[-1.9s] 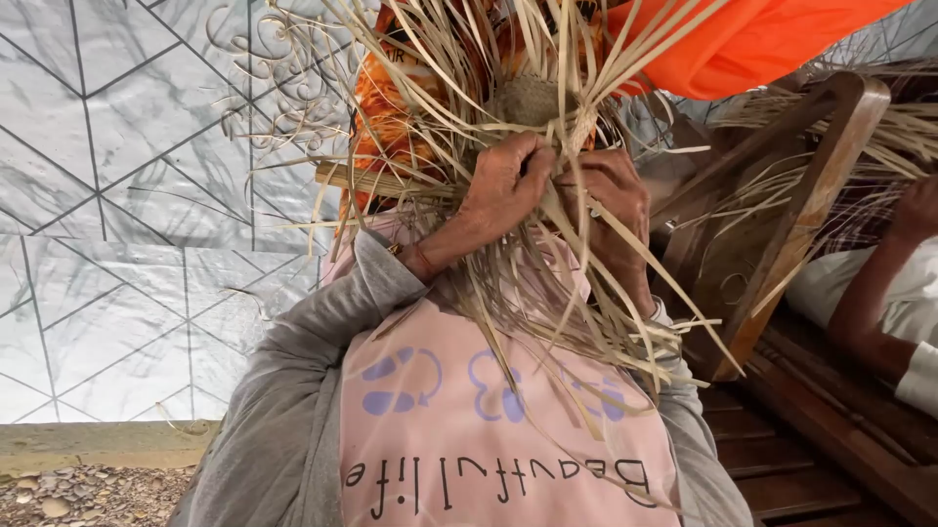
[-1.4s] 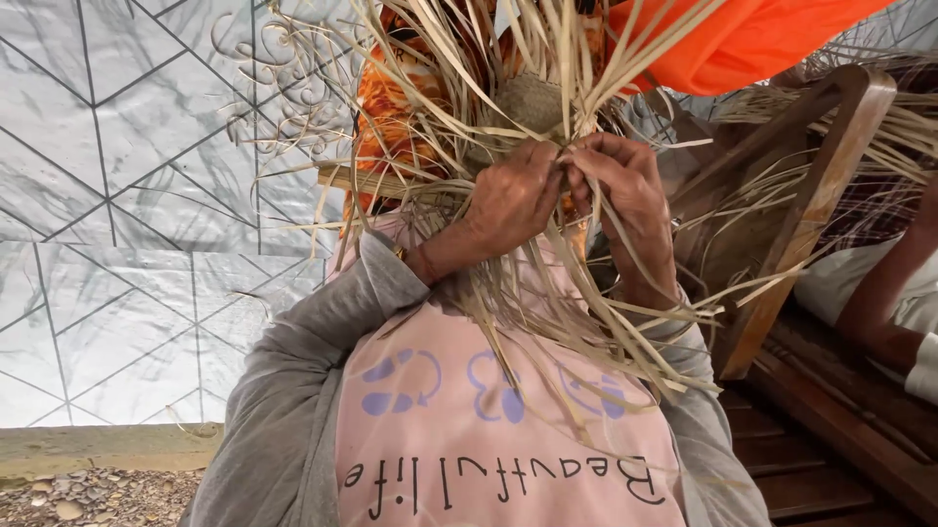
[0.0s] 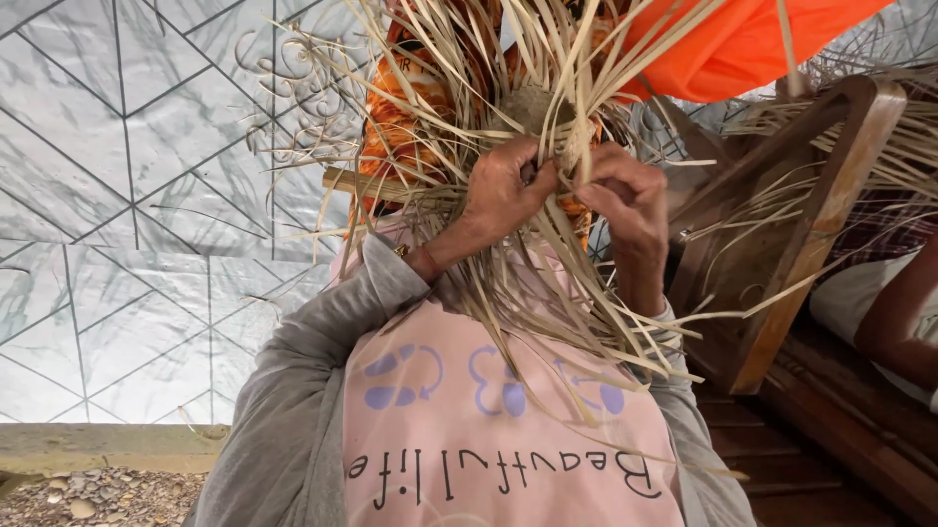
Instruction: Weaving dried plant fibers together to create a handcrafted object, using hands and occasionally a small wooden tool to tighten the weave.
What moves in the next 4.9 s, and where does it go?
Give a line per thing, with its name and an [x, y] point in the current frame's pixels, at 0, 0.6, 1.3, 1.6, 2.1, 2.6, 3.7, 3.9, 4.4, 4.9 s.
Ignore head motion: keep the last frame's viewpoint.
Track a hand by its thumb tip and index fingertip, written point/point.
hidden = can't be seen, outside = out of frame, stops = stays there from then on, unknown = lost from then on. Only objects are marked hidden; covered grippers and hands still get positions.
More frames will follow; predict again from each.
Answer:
left hand: [553, 158]/[540, 172] [550, 150]/[550, 160] [555, 143]/[555, 140] [550, 149]/[547, 161] [558, 133]/[540, 149] [533, 131]/[517, 153] [540, 145]/[549, 154] [546, 150]/[550, 159] [545, 157]/[550, 161] [552, 149]/[560, 163]
right hand: [578, 177]/[576, 185] [561, 169]/[566, 147] [558, 148]/[558, 141] [619, 204]/[622, 193] [568, 224]/[565, 196] [561, 173]/[564, 146] [556, 170]/[556, 166] [561, 167]/[558, 161] [566, 142]/[566, 131] [561, 140]/[560, 140]

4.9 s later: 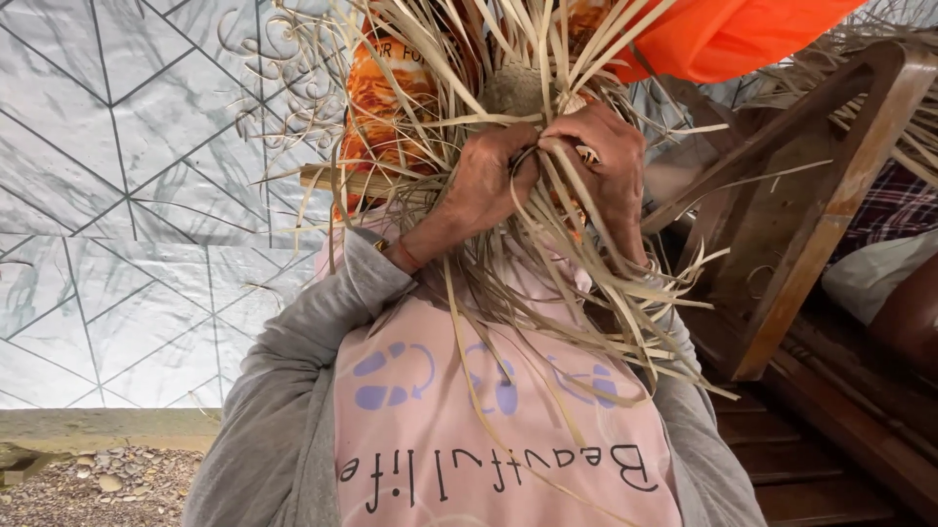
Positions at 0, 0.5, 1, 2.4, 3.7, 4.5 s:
left hand: [537, 147]/[546, 162] [532, 130]/[540, 153] [550, 162]/[554, 169] [550, 140]/[551, 132] [539, 144]/[534, 154] [517, 140]/[526, 144]
right hand: [546, 137]/[545, 137] [567, 162]/[567, 141] [550, 117]/[557, 116] [577, 150]/[576, 137] [745, 261]/[742, 206] [520, 165]/[536, 104]

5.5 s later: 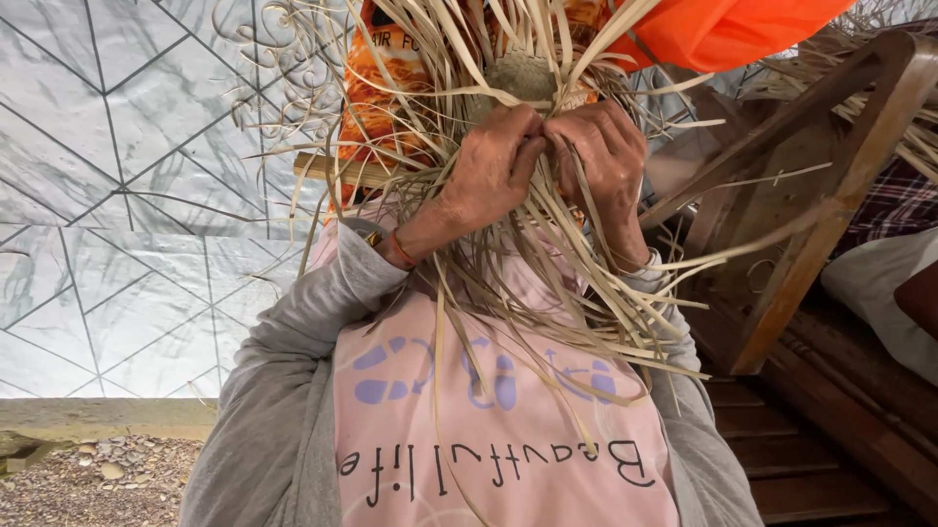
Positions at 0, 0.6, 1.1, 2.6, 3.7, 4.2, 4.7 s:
left hand: [537, 138]/[540, 139] [538, 122]/[533, 146] [540, 129]/[546, 140] [558, 130]/[555, 130] [563, 116]/[542, 139] [534, 113]/[524, 113] [530, 113]/[531, 127]
right hand: [550, 120]/[542, 120] [536, 167]/[547, 147] [587, 148]/[569, 145] [734, 155]/[660, 140] [549, 227]/[537, 218] [603, 159]/[600, 136] [557, 136]/[546, 112]

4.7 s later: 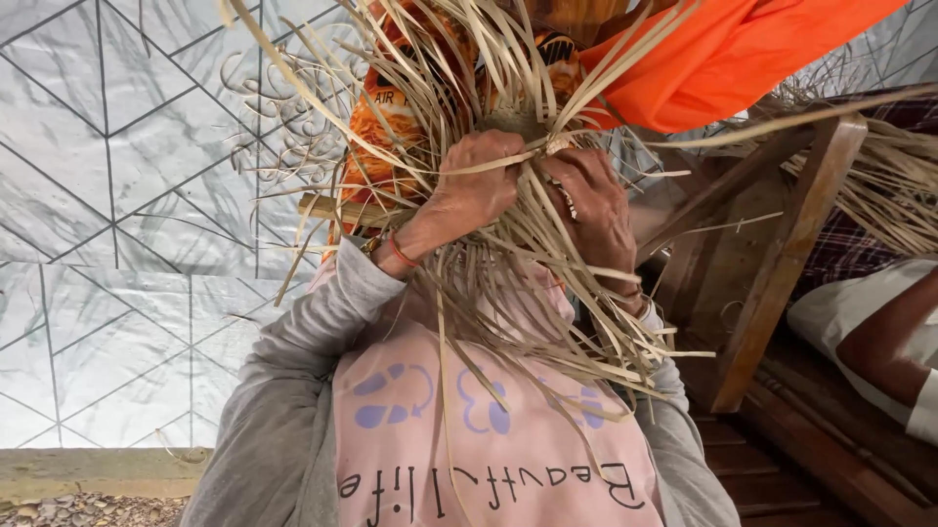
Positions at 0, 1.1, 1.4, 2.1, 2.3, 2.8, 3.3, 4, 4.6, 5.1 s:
left hand: [519, 161]/[519, 173] [522, 165]/[521, 182] [534, 174]/[535, 183] [530, 162]/[536, 174] [533, 166]/[537, 178] [538, 192]/[540, 192] [535, 179]/[547, 184] [537, 170]/[547, 187] [539, 174]/[552, 169] [541, 171]/[553, 169]
right hand: [542, 181]/[533, 160] [531, 200]/[532, 192] [547, 175]/[539, 172] [547, 190]/[542, 192] [550, 201]/[557, 185] [579, 171]/[564, 176] [552, 183]/[557, 179] [548, 197]/[550, 193] [556, 187]/[562, 155] [546, 180]/[559, 158]

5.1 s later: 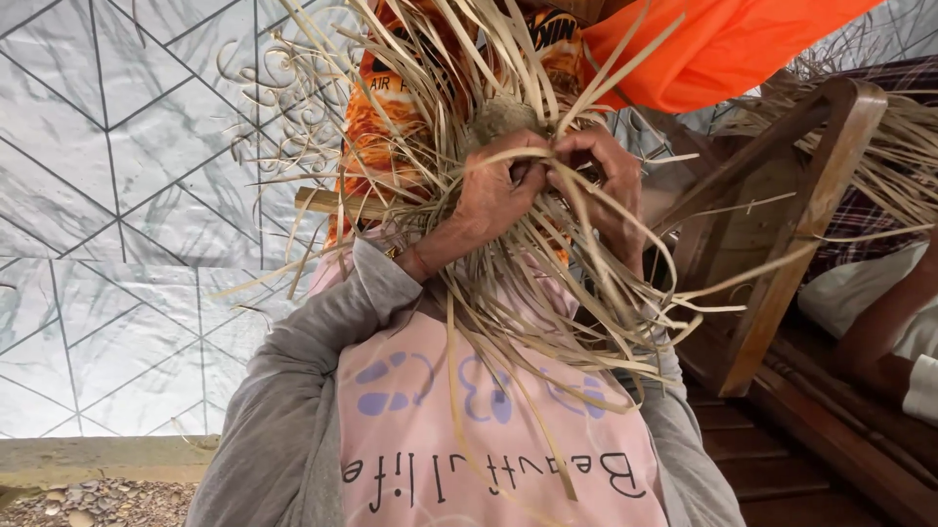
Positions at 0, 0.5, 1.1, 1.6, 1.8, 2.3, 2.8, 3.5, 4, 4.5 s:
left hand: [540, 157]/[553, 155] [544, 145]/[534, 165] [523, 171]/[510, 188] [512, 169]/[515, 180] [506, 170]/[521, 172] [526, 164]/[529, 173] [541, 172]/[544, 178] [536, 170]/[542, 180] [538, 167]/[547, 172] [542, 181]/[550, 182]
right hand: [545, 167]/[558, 143] [588, 163]/[591, 159] [535, 231]/[517, 223] [553, 190]/[548, 163] [534, 182]/[523, 155] [531, 203]/[532, 199] [556, 197]/[550, 206] [555, 177]/[553, 170] [558, 200]/[557, 202] [606, 161]/[574, 169]

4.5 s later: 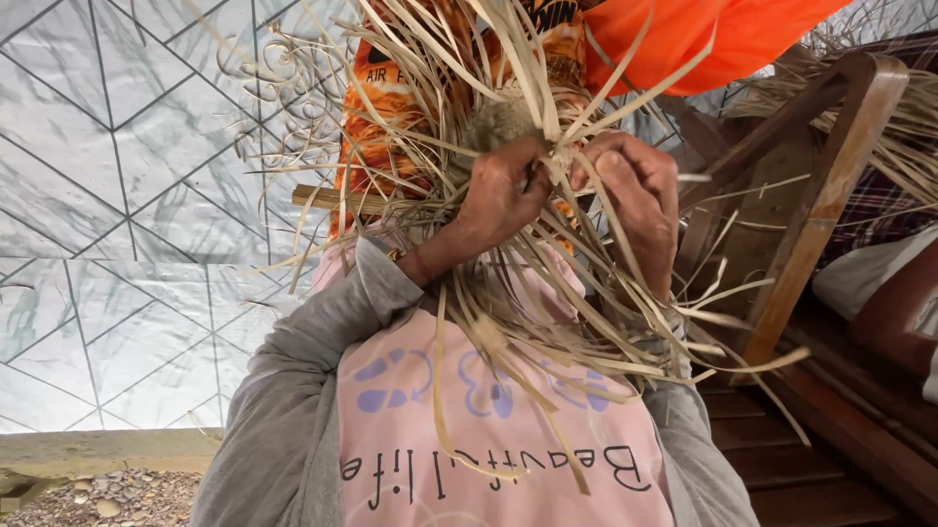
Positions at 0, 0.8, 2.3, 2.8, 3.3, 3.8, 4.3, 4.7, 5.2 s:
partly woven straw basket with loose strands: [517, 143] [519, 143] [512, 148] [518, 153] [501, 166] [505, 160] [518, 155] [514, 153] [519, 147]
left hand: [542, 171]/[550, 172] [544, 162]/[552, 169] [559, 150]/[543, 173] [539, 172]/[508, 181] [476, 223]/[517, 161] [439, 216]/[461, 192] [423, 199]/[449, 172] [414, 190]/[437, 161] [409, 172]/[435, 140]
right hand: [603, 150]/[570, 159] [548, 163]/[560, 149] [630, 235]/[614, 220] [536, 208]/[560, 179] [503, 225]/[519, 249] [539, 221]/[541, 226] [575, 215]/[570, 223] [587, 208]/[587, 218] [586, 204]/[593, 210]

